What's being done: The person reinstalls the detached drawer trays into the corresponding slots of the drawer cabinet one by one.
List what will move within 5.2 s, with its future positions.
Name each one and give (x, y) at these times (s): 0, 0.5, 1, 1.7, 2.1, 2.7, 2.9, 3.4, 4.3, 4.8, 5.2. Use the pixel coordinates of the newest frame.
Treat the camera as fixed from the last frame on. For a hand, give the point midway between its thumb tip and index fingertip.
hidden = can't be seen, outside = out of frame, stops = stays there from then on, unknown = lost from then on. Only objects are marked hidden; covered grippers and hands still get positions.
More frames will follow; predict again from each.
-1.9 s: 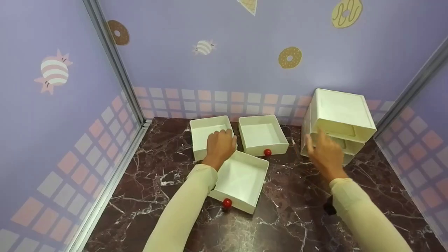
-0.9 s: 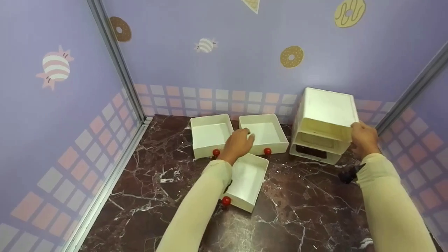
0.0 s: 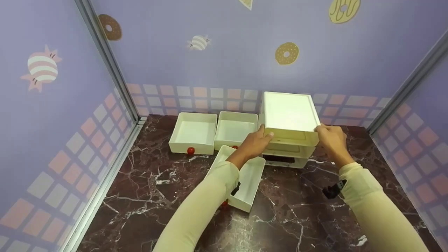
white drawer tray with red knob: (244, 182) (244, 182) (236, 176) (251, 189) (264, 192) (281, 195) (287, 193) (289, 192) (286, 184) (286, 182) (285, 177)
left hand: (264, 125) (265, 131) (234, 193) (250, 209) (265, 214) (285, 216) (291, 214) (297, 213) (293, 204) (291, 197) (290, 189)

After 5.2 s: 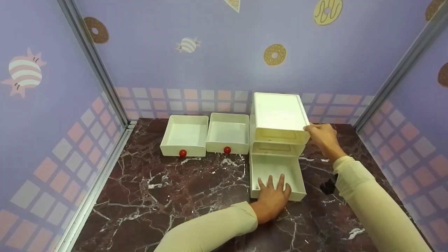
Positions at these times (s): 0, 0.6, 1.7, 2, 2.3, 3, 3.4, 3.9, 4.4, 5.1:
white drawer tray with red knob: (277, 176) (277, 178) (277, 176) (277, 177) (277, 176) (277, 174) (275, 170) (275, 166) stops
left hand: (282, 188) (290, 221) (288, 219) (288, 219) (288, 218) (287, 212) (283, 202) (282, 195) (280, 191) (279, 188)

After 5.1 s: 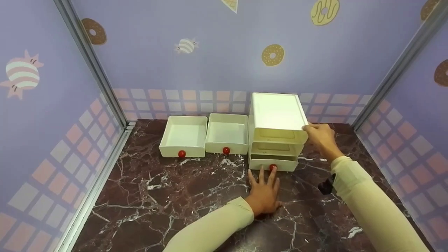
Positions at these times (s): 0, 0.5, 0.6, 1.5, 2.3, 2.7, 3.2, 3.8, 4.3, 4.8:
white drawer tray with red knob: (227, 134) (227, 134) (227, 134) (227, 134) (227, 134) (227, 134) (228, 133) (227, 139) (226, 145) (227, 152)

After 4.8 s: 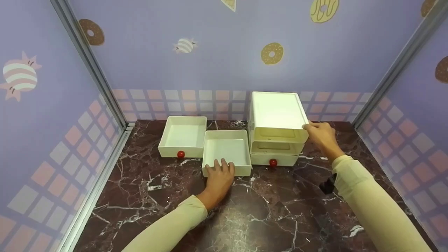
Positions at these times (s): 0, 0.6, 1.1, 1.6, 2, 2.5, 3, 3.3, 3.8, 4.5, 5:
white drawer tray with red knob: (227, 152) (227, 162) (230, 174) (243, 188) (254, 192) (275, 186) (283, 186) (283, 183) (283, 175) (283, 170) (281, 166)
left hand: (226, 164) (227, 176) (232, 190) (244, 207) (256, 211) (278, 207) (287, 205) (288, 204) (289, 197) (291, 189) (289, 180)

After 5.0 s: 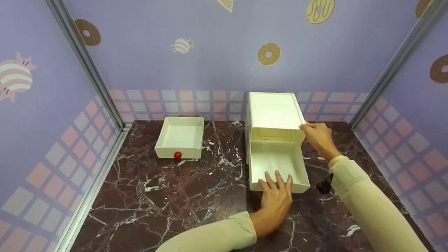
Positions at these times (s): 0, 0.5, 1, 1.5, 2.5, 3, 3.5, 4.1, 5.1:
white drawer tray with red knob: (278, 167) (278, 165) (276, 161) (277, 162) (276, 154) (274, 150) stops
left hand: (286, 180) (287, 177) (283, 172) (286, 197) (277, 175) (276, 169) (277, 165) (272, 167) (191, 145)

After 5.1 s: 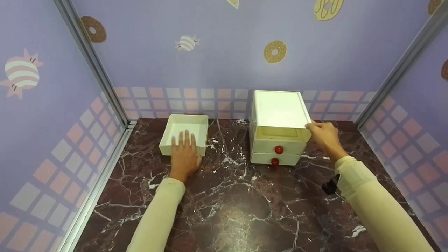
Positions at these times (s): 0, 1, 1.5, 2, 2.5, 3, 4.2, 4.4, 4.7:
white drawer tray with red knob: (185, 134) (184, 135) (184, 136) (188, 141) (202, 151) (220, 165) (280, 183) (284, 179) (286, 171)
left hand: (196, 143) (186, 146) (185, 145) (189, 152) (203, 164) (222, 181) (288, 205) (292, 201) (295, 194)

